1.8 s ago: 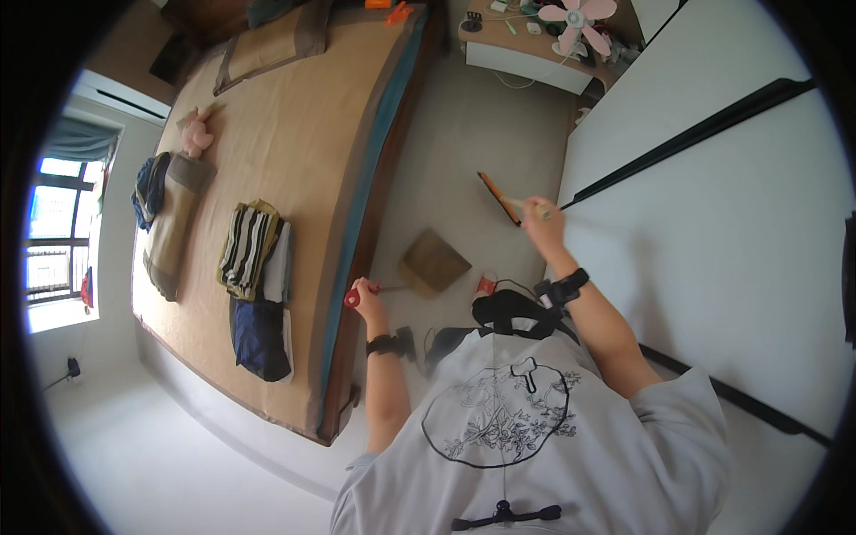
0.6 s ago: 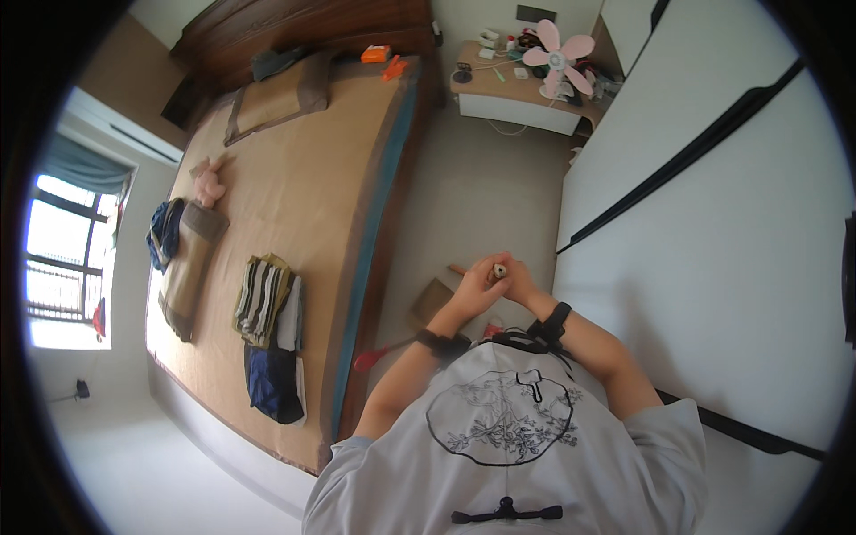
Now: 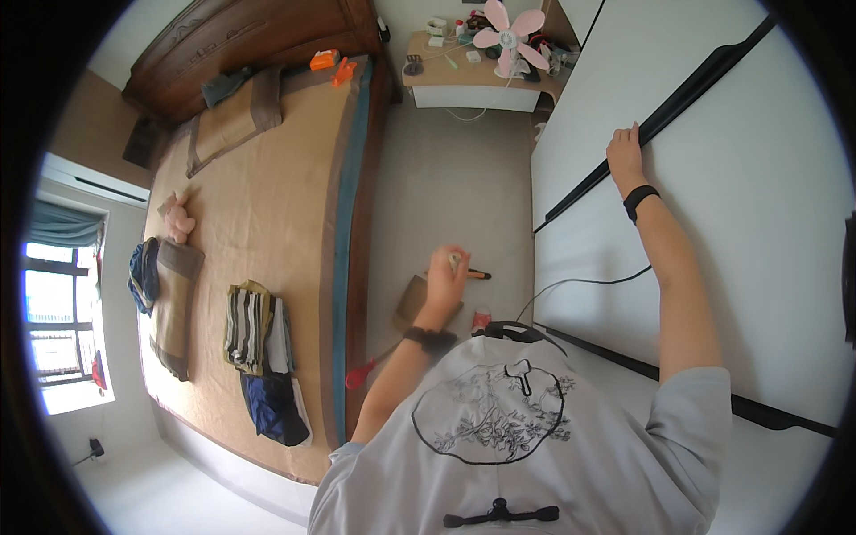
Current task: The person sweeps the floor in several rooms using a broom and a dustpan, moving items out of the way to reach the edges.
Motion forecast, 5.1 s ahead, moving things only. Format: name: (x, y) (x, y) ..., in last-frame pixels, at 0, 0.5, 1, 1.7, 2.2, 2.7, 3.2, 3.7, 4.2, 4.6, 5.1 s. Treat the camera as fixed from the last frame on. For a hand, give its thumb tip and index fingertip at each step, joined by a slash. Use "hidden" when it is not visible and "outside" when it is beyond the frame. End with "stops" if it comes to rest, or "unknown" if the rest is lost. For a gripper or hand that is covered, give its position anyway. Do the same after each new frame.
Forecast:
broom with orange head and wooden handle: (465, 272) (461, 233) (474, 221) (487, 195) (467, 185) (469, 199) (460, 229) (475, 216) (510, 171) (564, 115) (589, 98)
long-handled dustpan with red grip: (413, 304) (413, 304) (413, 304) (413, 304) (413, 304) (413, 304) (413, 304) (425, 301) (431, 277) (468, 205) (503, 166)
white door with black edge handle: (629, 80) (604, 61) (578, 84) (542, 59) (528, 34) (525, 43) (517, 60) stops
left hand: (466, 257)/(460, 253) (469, 228)/(463, 224) (467, 204)/(464, 204) (474, 171)/(471, 170) (458, 162)/(453, 163) (470, 190)/(463, 185) (444, 250)/(427, 229) (379, 355)/(359, 364) (384, 295)/(369, 305) (428, 171)/(412, 177) (491, 93)/(480, 93)
right hand: (618, 150)/(622, 141) (576, 112)/(578, 114) (550, 105)/(552, 108) (497, 83)/(501, 84) (445, 46)/(447, 48) (460, 79)/(453, 69) (459, 221)/(463, 216) (491, 204)/(487, 213) (526, 176)/(526, 174) (575, 126)/(577, 129) (578, 113)/(578, 114)

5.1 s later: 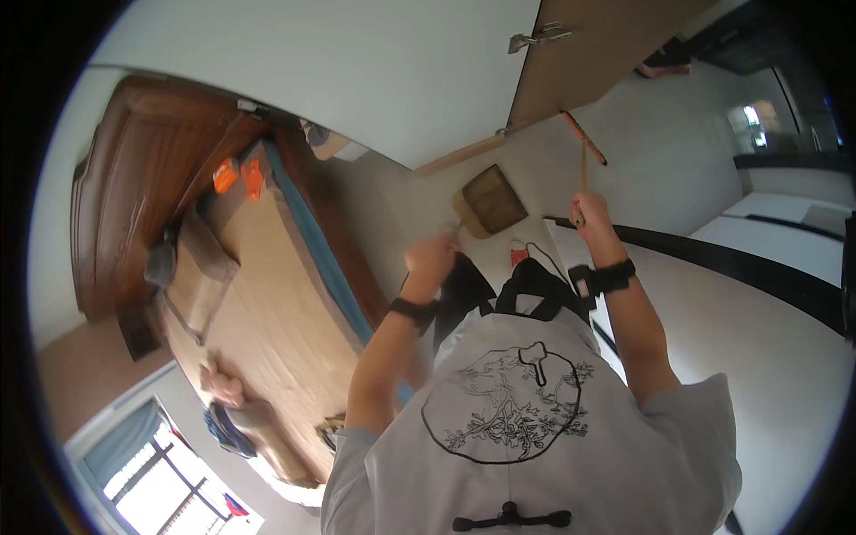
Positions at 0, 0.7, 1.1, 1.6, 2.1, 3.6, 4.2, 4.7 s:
broom with orange head and wooden handle: (584, 163) (498, 193) (574, 170) (514, 213) (562, 161) (519, 199) (551, 169) (461, 217)
long-handled dustpan with red grip: (490, 203) (457, 186) (481, 175) (474, 179) (455, 179) (463, 171) (429, 182) (401, 204)
left hand: (460, 253)/(446, 255) (440, 235)/(439, 228) (436, 236)/(438, 230) (428, 235)/(429, 230) (406, 240)/(404, 235) (427, 213)/(427, 207) (376, 234)/(379, 227) (350, 258)/(351, 251)
right hand: (577, 201)/(577, 201) (534, 251)/(535, 243) (556, 211)/(564, 201) (536, 273)/(540, 258) (552, 229)/(564, 211) (565, 264)/(563, 249) (552, 235)/(557, 218) (521, 279)/(522, 257)

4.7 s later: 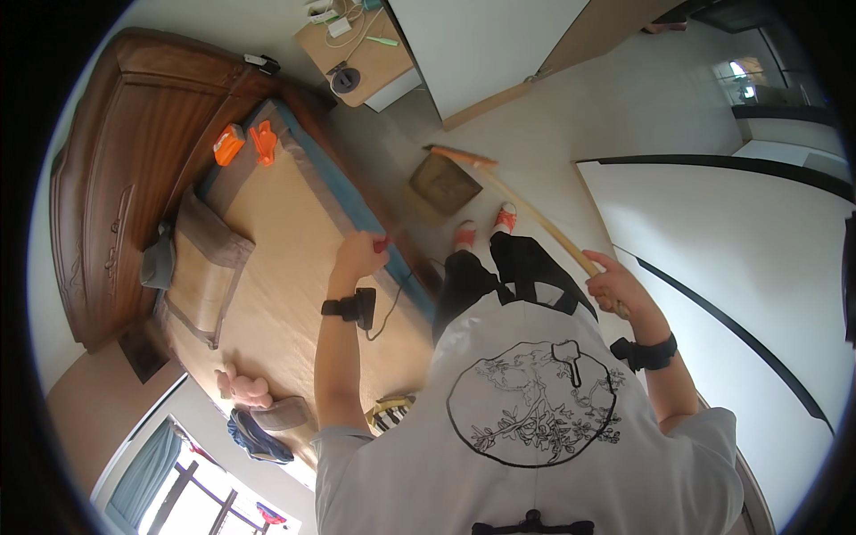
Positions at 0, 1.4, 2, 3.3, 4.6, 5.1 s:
broom with orange head and wooden handle: (522, 206) (613, 137) (628, 142) (551, 128) (482, 35) (490, 4)
long-handled dustpan with red grip: (443, 186) (474, 178) (528, 162) (474, 172) (456, 171) (463, 172)
left hand: (383, 253)/(382, 243) (473, 239)/(469, 226) (550, 208)/(540, 204) (470, 209)/(462, 207) (447, 147)/(437, 154) (457, 150)/(446, 156)
right hand: (594, 283)/(587, 253) (631, 189)/(628, 174) (640, 171)/(642, 176) (573, 197)/(573, 173) (533, 61)/(521, 51) outside

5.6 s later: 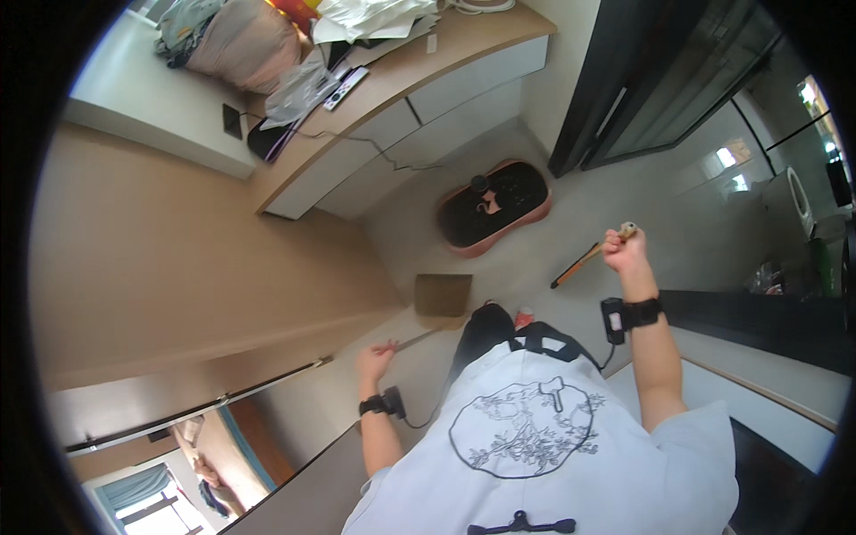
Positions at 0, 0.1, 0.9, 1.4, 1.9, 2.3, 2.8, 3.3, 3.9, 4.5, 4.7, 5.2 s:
broom with orange head and wooden handle: (591, 253) (598, 248) (599, 168) (606, 152) (622, 156) stops
white-fronted drawer of clothes: (477, 79) (477, 79) (477, 79) (477, 79) (492, 53) (497, 57) (518, 88) (493, 90) (478, 88) stops
white-fronted drawer of plastic packets: (341, 158) (341, 158) (341, 158) (341, 158) (341, 158) (341, 158) (341, 158) (341, 158) (341, 158) (295, 158) (303, 163) (329, 196)
black power cord: (374, 146) (374, 146) (374, 146) (374, 146) (374, 146) (374, 146) (374, 146) (374, 146) (374, 146) (372, 128) (379, 111) (378, 111)
left hand: (392, 351)/(388, 349) (389, 344)/(384, 342) (410, 235)/(404, 239) (460, 105)/(468, 112) (440, 113)/(455, 102) (450, 109)/(460, 104) (523, 147)/(515, 148) (426, 189)/(441, 186) (356, 196)/(372, 197) (339, 204)/(355, 191) (343, 213)/(356, 199) (391, 231)/(383, 232)
right hand: (624, 226)/(622, 230) (627, 205)/(625, 206) (636, 89)/(631, 84) (632, 80)/(621, 82) (622, 118)/(619, 121) (569, 86)/(568, 85) (559, 97)/(568, 96) (518, 73)/(542, 64) (392, 158)/(396, 149) (392, 130)/(400, 132) (394, 109)/(406, 111) (394, 109)/(407, 111)

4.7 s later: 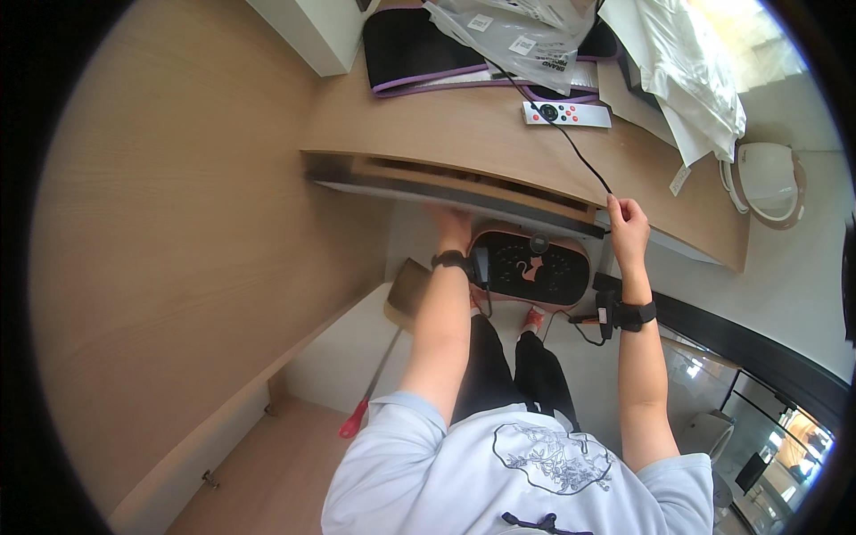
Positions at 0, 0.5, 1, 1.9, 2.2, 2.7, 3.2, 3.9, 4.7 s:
white-fronted drawer of plastic packets: (455, 194) (449, 251) (451, 246) (461, 240) (466, 238) (491, 205) (494, 182) stops
black power cord: (595, 174) (599, 179) (595, 183) (586, 174) (586, 174) (586, 174) (586, 174) (605, 184) (630, 184)
translucent plastic pouch: hidden (529, 251) (529, 251) (566, 239) (546, 257) (546, 257) hidden hidden hidden
left hand: (420, 205)/(445, 189) (461, 290)/(449, 273) (453, 298)/(449, 286) (428, 287)/(437, 279) (431, 284)/(432, 284) (461, 230)/(458, 218) (511, 191)/(453, 169) (622, 233)/(621, 202) (564, 227)/(544, 210)
right hand: (612, 197)/(615, 209) (617, 209)/(621, 221) (608, 212)/(618, 207) (557, 252)/(561, 234) (553, 249)/(539, 236) (643, 281)/(635, 274) (645, 295)/(637, 290) (648, 293)/(640, 291) (624, 209)/(637, 204)

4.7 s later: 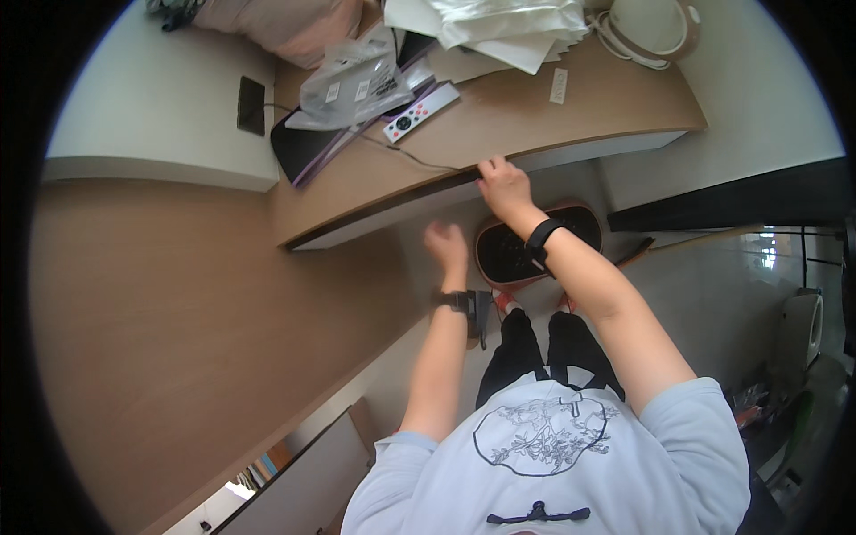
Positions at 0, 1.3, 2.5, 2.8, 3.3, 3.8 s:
broom with orange head and wooden handle: (685, 241) (685, 241) (668, 252) (681, 275) (652, 280) (649, 293)
long-handled dustpan with red grip: (462, 326) (462, 326) (462, 326) (462, 326) (462, 326) (474, 305)
white-fronted drawer of plastic packets: (385, 214) (400, 201) (470, 225) stops
black power cord: (455, 169) (453, 140) (537, 290) stops
left hand: (455, 222)/(438, 217) (394, 213)/(427, 204) (578, 510)/(580, 514) (579, 533)/outside (458, 353)/(446, 339) (414, 367)/(394, 364)
right hand: (482, 183)/(487, 173) (490, 168)/(498, 167) (708, 237)/(725, 244) (726, 257)/(729, 264) (684, 299)/(679, 289) (656, 318)/(659, 318)

